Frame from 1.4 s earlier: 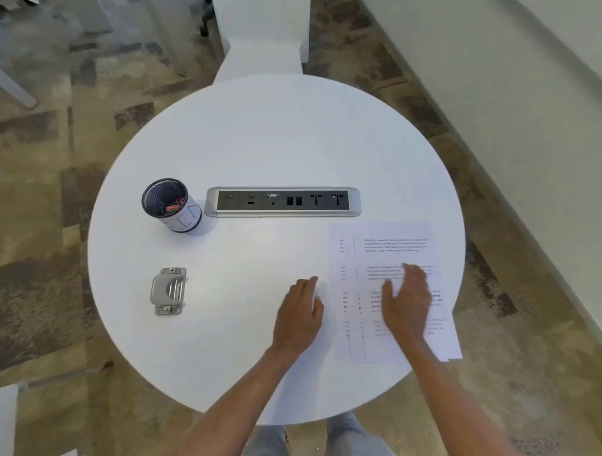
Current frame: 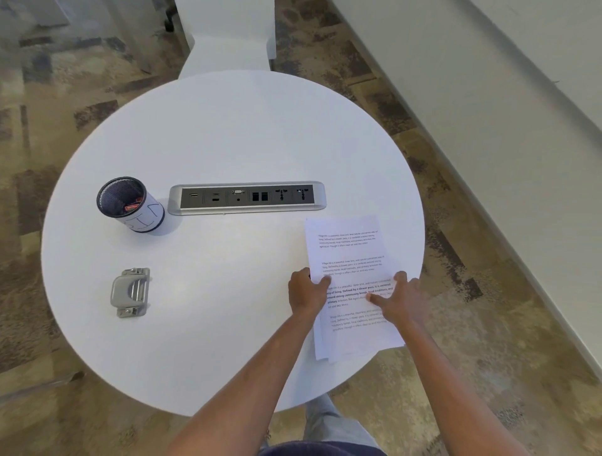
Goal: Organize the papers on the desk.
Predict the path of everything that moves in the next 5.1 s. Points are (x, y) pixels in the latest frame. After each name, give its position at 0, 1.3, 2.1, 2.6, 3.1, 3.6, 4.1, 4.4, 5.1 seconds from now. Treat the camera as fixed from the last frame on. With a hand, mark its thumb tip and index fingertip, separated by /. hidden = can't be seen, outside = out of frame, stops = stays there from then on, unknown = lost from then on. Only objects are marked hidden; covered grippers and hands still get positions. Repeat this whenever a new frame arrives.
stack of printed white papers: (353, 287) (292, 223) (297, 273) (296, 274) (265, 259) (288, 240) (280, 235) (283, 245) (288, 238)
left hand: (328, 277)/(321, 279) (267, 236)/(265, 219) (259, 268)/(262, 255) (231, 245)/(240, 252) (232, 238)/(221, 239) (208, 262)/(217, 241) (217, 249)/(218, 235) (221, 260)/(225, 249) (220, 233)/(230, 228)
right hand: (368, 295)/(395, 282) (315, 237)/(312, 217) (319, 272)/(338, 265) (330, 243)/(322, 228) (333, 243)/(329, 234) (345, 233)/(339, 229) (340, 238)/(337, 219) (339, 249)/(335, 237) (353, 248)/(349, 241)

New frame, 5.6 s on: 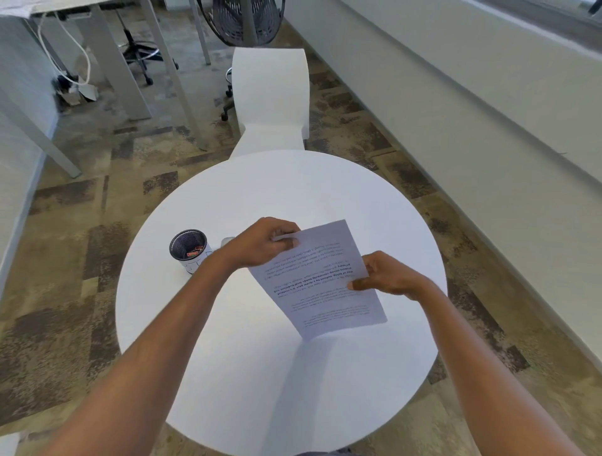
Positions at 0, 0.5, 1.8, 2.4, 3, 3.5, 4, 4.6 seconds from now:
stack of printed white papers: (315, 279) (326, 267) (331, 277) (326, 280) (339, 273) (334, 279) (328, 285) (329, 287)
left hand: (297, 241)/(299, 248) (275, 261)/(275, 249) (291, 286)/(296, 281) (292, 252)/(292, 260) (267, 299)/(271, 280) (273, 287)/(274, 281) (272, 293)/(275, 283) (276, 278)/(282, 276)
right hand: (350, 286)/(341, 275) (349, 273)/(344, 264) (356, 302)/(349, 285) (391, 262)/(386, 233) (386, 271)/(382, 258) (380, 279)/(377, 266) (379, 289)/(375, 288) (387, 282)/(383, 275)

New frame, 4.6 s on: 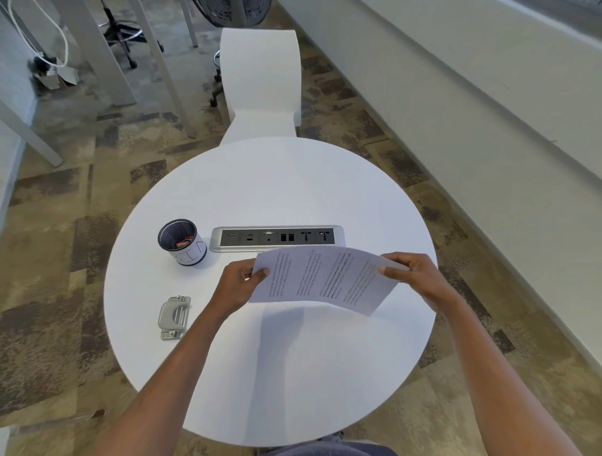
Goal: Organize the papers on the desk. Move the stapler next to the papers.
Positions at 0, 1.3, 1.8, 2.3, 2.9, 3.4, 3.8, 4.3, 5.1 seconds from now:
stack of printed white papers: (322, 276) (333, 315) (336, 322) (344, 319) (329, 321) (316, 319) (310, 321) (302, 320) (300, 321)
gray metal hole punch (stapler): (173, 317) (169, 321) (174, 320) (235, 307) (256, 316) stops
left hand: (268, 268)/(275, 266) (164, 306)/(161, 313) (170, 313)/(169, 311) (232, 304)/(235, 300) (253, 313)/(254, 310) (256, 312)/(248, 307) (256, 313)/(251, 309) (257, 312)/(251, 312) (253, 314)/(231, 332)
right hand: (380, 270)/(376, 263) (346, 309)/(344, 303) (348, 313)/(346, 307) (358, 312)/(355, 306) (341, 314)/(339, 308) (329, 315)/(327, 309) (323, 316)/(322, 311) (314, 316)/(314, 311) (312, 315)/(312, 310)

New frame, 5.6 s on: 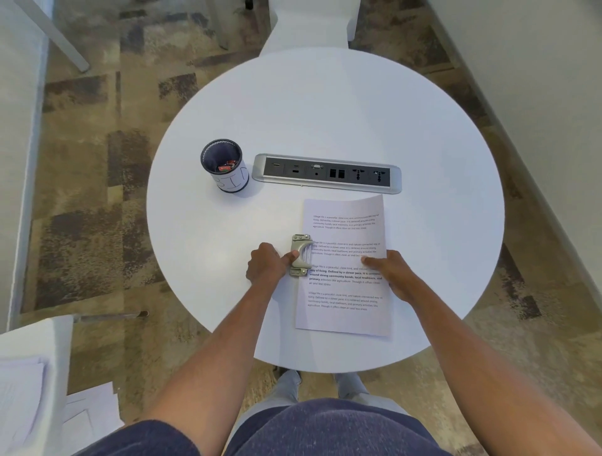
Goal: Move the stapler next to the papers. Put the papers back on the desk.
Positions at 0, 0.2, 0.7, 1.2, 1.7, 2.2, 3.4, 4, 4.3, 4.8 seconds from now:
stack of printed white papers: (343, 265) (343, 266) (346, 267) (346, 269) (345, 268) (345, 269) (346, 262) (378, 260) (382, 233) (371, 229)
gray metal hole punch (stapler): (300, 255) (300, 257) (295, 253) (228, 248) (203, 242) (207, 243) (214, 240) stops
left hand: (298, 250)/(279, 262) (299, 250)/(285, 260) (291, 249)/(292, 253) (221, 244)/(225, 246) (198, 236)/(200, 238) (202, 236)/(205, 239) (226, 232)/(231, 234) (334, 262)/(337, 256) (334, 236)/(336, 227) (327, 237)/(327, 226)
right hand: (361, 262)/(357, 255) (363, 265)/(359, 258) (364, 267)/(362, 261) (364, 266)/(362, 259) (363, 266)/(361, 259) (363, 266)/(361, 258) (366, 263)/(361, 257) (397, 277)/(396, 251) (404, 247)/(402, 228) (395, 252)/(393, 233)

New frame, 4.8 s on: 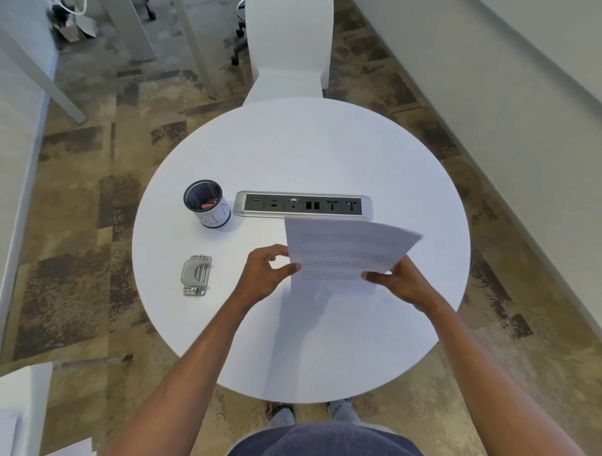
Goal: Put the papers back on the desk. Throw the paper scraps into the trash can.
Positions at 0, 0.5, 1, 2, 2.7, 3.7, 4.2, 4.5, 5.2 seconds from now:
stack of printed white papers: (340, 254) (343, 266) (347, 238) (378, 286) (387, 284) stops
left hand: (299, 264)/(299, 254) (297, 253)/(300, 249) (299, 243)/(300, 236) (333, 264)/(335, 264) (345, 274)/(347, 276) (332, 274)/(338, 272) (271, 303)/(267, 296) (283, 310)/(275, 297) (279, 308)/(281, 302)
right hand: (365, 274)/(362, 257) (374, 268)/(372, 270) (376, 249)/(370, 234) (403, 287)/(400, 283) (418, 287)/(420, 280) (439, 267)/(437, 268) (316, 279)/(314, 276) (292, 279)/(290, 279) (293, 276)/(293, 284)

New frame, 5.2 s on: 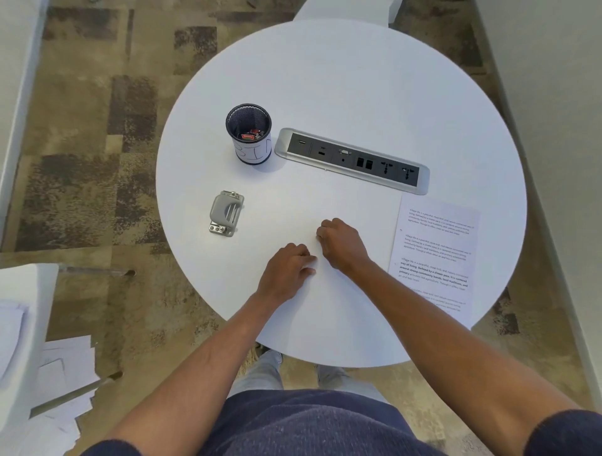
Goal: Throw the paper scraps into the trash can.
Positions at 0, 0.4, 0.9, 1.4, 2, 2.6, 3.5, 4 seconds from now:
left hand: (311, 268)/(313, 262) (311, 266)/(315, 267) (308, 261)/(308, 266) (284, 244)/(288, 248) (259, 211)/(265, 211) (235, 119)/(242, 111) (275, 245)/(277, 245) (270, 253)/(278, 254)
right hand: (330, 238)/(329, 246) (328, 237)/(331, 243) (329, 239)/(329, 241) (332, 233)/(332, 239) (325, 214)/(320, 222) (269, 116)/(266, 124) (311, 171)/(308, 178) (335, 243)/(346, 227)

